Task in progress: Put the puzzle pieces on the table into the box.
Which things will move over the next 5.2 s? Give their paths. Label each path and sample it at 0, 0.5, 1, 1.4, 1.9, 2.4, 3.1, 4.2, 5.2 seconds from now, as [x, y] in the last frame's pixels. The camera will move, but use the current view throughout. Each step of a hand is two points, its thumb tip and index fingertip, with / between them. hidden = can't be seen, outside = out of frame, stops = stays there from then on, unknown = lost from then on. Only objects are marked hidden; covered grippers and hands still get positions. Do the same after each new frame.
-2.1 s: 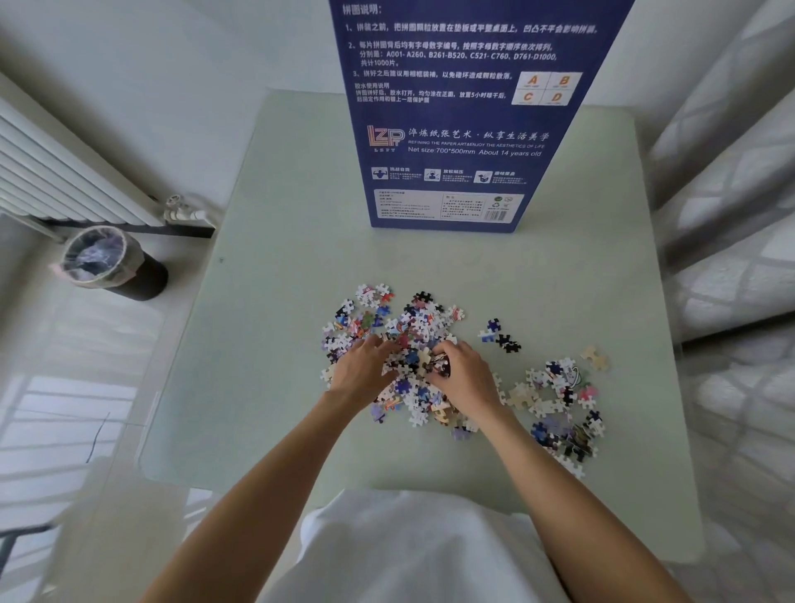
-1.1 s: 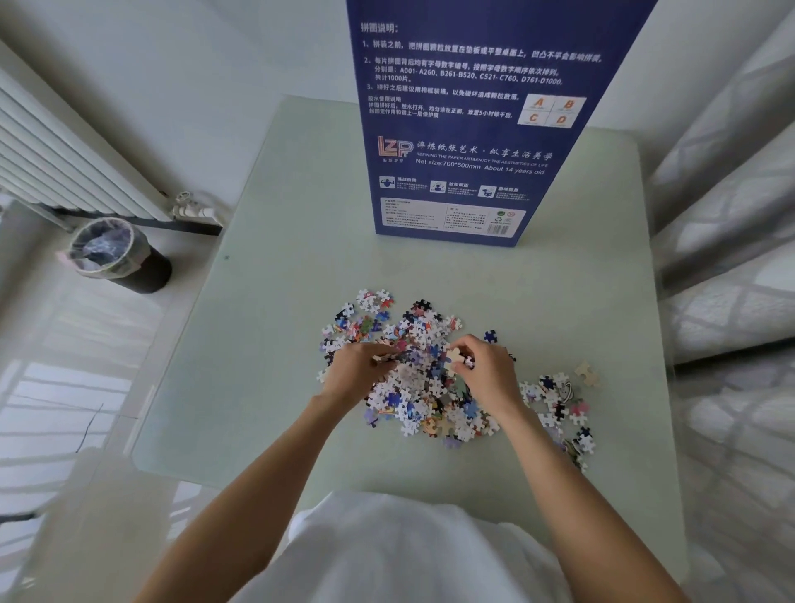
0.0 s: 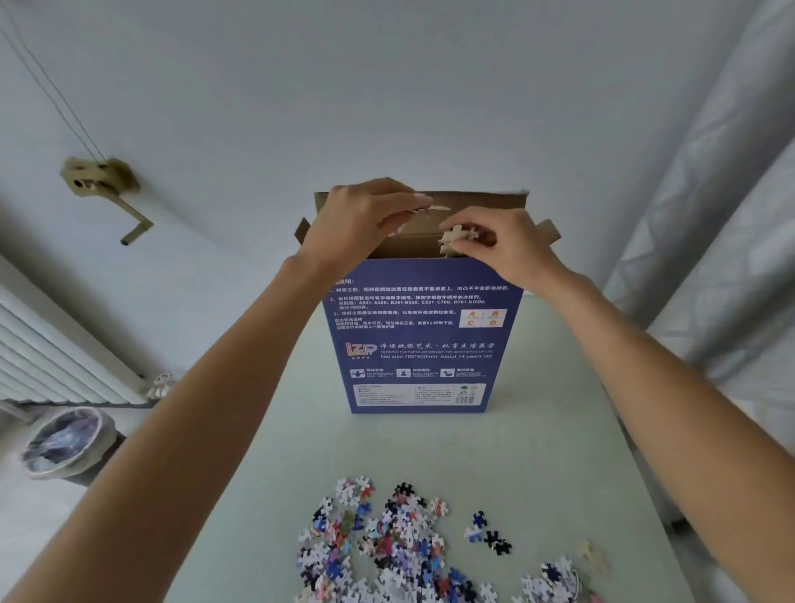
pile of puzzle pieces: [391, 553] [391, 553] [391, 553] [391, 553] [406, 577] [414, 578] [407, 584] [383, 586] [383, 586]
handful of puzzle pieces: [416, 214] [404, 243] hidden hidden hidden hidden hidden hidden hidden
handful of puzzle pieces: hidden hidden hidden hidden hidden hidden hidden [366, 558] [397, 242]
handful of puzzle pieces: hidden hidden hidden hidden hidden hidden hidden [455, 539] [451, 229]
left hand: [409, 210]/[423, 197] [410, 244]/[415, 233] [390, 314]/[388, 300] [415, 551]/[414, 525] outside/[428, 561] outside/[427, 566] outside/[401, 551] [377, 570]/[379, 548] [396, 241]/[400, 229]
right hand: [454, 242]/[442, 226] [463, 241]/[451, 233] [476, 376]/[460, 362] outside/[543, 582] outside/[531, 576] [567, 556]/[586, 534] outside/[446, 546] [452, 552]/[452, 521] [439, 247]/[441, 232]

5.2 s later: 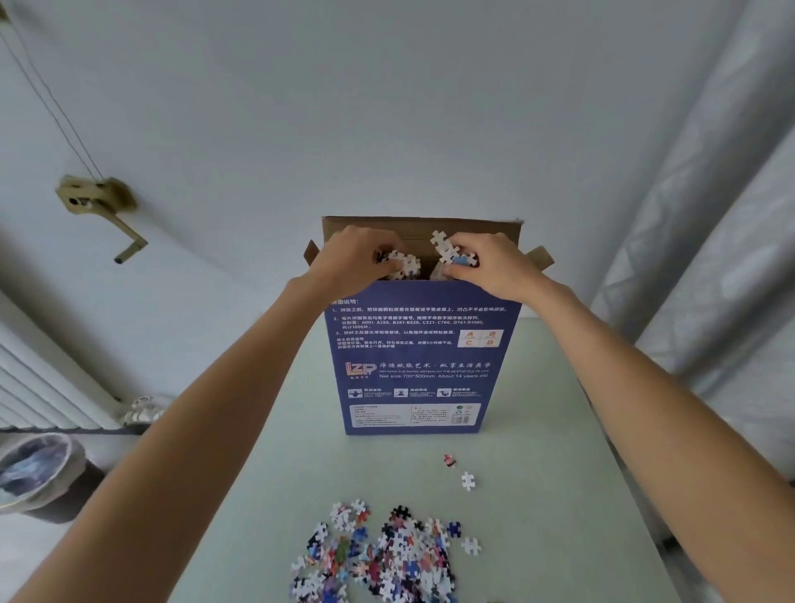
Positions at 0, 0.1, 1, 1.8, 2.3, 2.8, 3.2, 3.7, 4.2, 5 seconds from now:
pile of puzzle pieces: [388, 562] [388, 562] [388, 562] outside stops
handful of puzzle pieces: hidden hidden hidden hidden [378, 567] [378, 567] [377, 505] [400, 260] [403, 257] hidden
handful of puzzle pieces: hidden hidden hidden hidden [426, 563] [444, 551] [459, 513] [465, 233] [448, 263] hidden
left hand: [401, 263]/[404, 251] [401, 263]/[402, 252] [372, 419]/[377, 413] [397, 597]/[380, 526] [392, 582]/[379, 545] [383, 575]/[380, 555] [387, 511]/[388, 502] [398, 267]/[403, 251] [406, 259]/[403, 244] [377, 427]/[380, 416]
right hand: [441, 270]/[442, 255] [443, 273]/[437, 252] [450, 454]/[444, 446] [398, 588]/[405, 540] [421, 571]/[421, 537] [440, 557]/[440, 534] [448, 516]/[446, 493] [461, 234]/[464, 219] [441, 262]/[439, 257] [464, 453]/[455, 436]

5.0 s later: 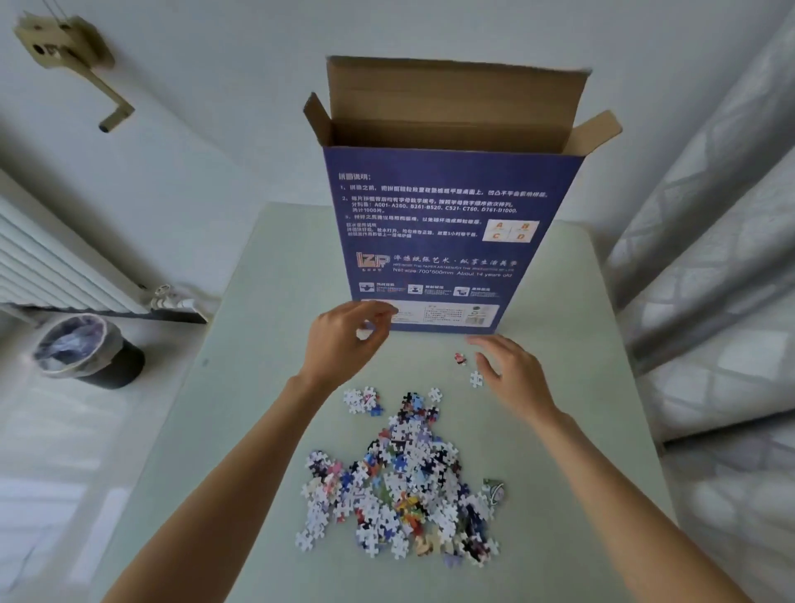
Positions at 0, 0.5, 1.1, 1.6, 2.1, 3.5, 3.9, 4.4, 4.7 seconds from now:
pile of puzzle pieces: [404, 485] [391, 490] [398, 518] [406, 465] stops
handful of puzzle pieces: hidden hidden hidden [388, 459] [366, 447] hidden hidden hidden hidden
handful of puzzle pieces: hidden hidden [428, 462] [420, 461] [435, 456] [488, 97] [466, 134] hidden hidden
left hand: [387, 317]/[391, 307] [372, 418]/[362, 377] [407, 478]/[395, 412] [394, 468]/[390, 442] [373, 456]/[372, 439] [412, 133]/[418, 129] [425, 139]/[433, 130] [406, 148]/[409, 144] [369, 355]/[374, 344]
right hand: [477, 349]/[470, 332] [397, 430]/[401, 391] [415, 479]/[436, 417] [411, 476]/[425, 443] [433, 456]/[435, 435] [481, 98]/[484, 82] [451, 115]/[448, 119] [473, 162]/[470, 155] [462, 392]/[454, 381]

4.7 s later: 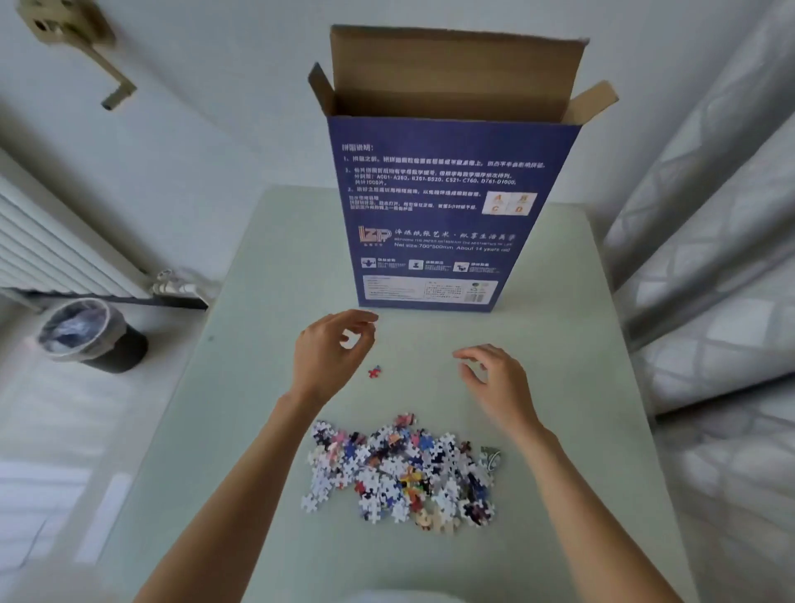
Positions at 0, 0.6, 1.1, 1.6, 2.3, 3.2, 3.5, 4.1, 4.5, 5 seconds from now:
pile of puzzle pieces: [401, 475] [393, 482] [395, 486] [400, 497] stops
handful of puzzle pieces: hidden hidden [380, 458] [381, 456] [381, 444] [407, 248] [427, 37] hidden hidden hidden
handful of puzzle pieces: hidden hidden [413, 454] [413, 449] [412, 438] [510, 98] [482, 92] hidden hidden hidden
left hand: [371, 325]/[376, 316] [394, 494]/[356, 427] [396, 486]/[375, 432] [391, 478]/[380, 437] [396, 457]/[384, 430] [407, 247]/[412, 224] [418, 34]/outside [421, 82]/[423, 84] [400, 225]/[401, 212] [319, 421]/[319, 396]
right hand: [461, 364]/[453, 353] [402, 484]/[428, 430] [401, 469]/[419, 433] [413, 459]/[415, 427] [398, 448]/[408, 426] [494, 110]/[502, 70] [472, 97]/[468, 79] [493, 77]/[480, 75] [452, 274]/[443, 267] [389, 349]/[397, 316]

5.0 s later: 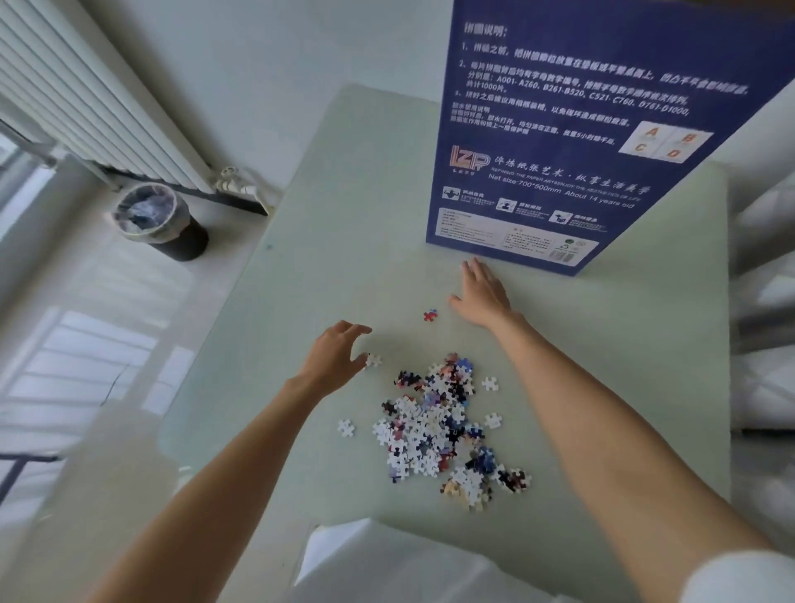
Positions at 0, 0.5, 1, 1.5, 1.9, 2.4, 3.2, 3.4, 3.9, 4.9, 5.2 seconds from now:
pile of puzzle pieces: [437, 425] [428, 437] [427, 429] [432, 441] [432, 441] [432, 441] [432, 441] [432, 441] [432, 441] [432, 441] [443, 438]
handful of puzzle pieces: hidden hidden hidden [405, 406] [406, 401] [439, 317] outside hidden hidden hidden hidden
handful of puzzle pieces: hidden hidden hidden [437, 408] [465, 397] [516, 343] outside outside hidden hidden hidden
left hand: [367, 353]/[370, 327] [418, 445]/[405, 376] [419, 444]/[408, 388] [413, 422]/[409, 398] [412, 419]/[410, 399] [451, 326]/[454, 308] outside outside outside [377, 443]/[356, 395] [417, 496]/[401, 419]
right hand: [451, 294]/[465, 259] [432, 437]/[432, 386] [425, 438]/[431, 377] [430, 419]/[433, 389] [456, 400]/[460, 388] [501, 343]/[503, 329] outside outside outside [439, 434]/[438, 393] [498, 486]/[537, 448]

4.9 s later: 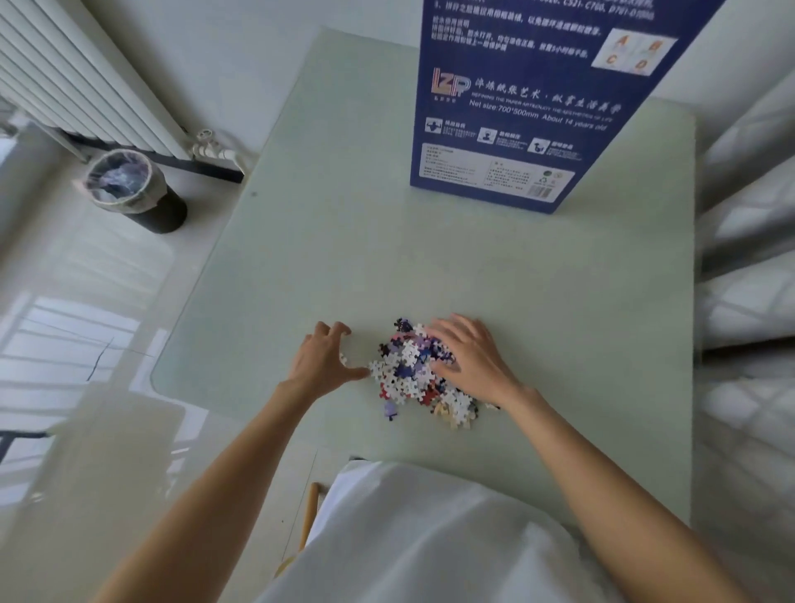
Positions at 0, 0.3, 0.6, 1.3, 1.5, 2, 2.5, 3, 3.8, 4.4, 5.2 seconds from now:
handful of puzzle pieces: hidden hidden hidden [411, 350] [407, 341] [393, 316] [487, 75] outside hidden hidden hidden
handful of puzzle pieces: hidden hidden hidden [434, 352] [437, 345] [456, 318] [606, 36] outside hidden hidden hidden
left hand: [370, 370]/[348, 330] [410, 416]/[392, 349] [405, 401]/[398, 345] [421, 369]/[413, 329] [415, 352]/[411, 324] [401, 321]/[400, 305] [496, 92]/[495, 71] outside outside [418, 274]/[422, 243] [416, 340]/[406, 299]
right hand: [429, 358]/[426, 323] [485, 402]/[520, 368] [431, 391]/[447, 337] [424, 366]/[436, 329] [422, 353]/[435, 338] [445, 331]/[464, 331] [573, 57]/[590, 28] outside outside [502, 235]/[520, 209] [460, 317]/[466, 293]

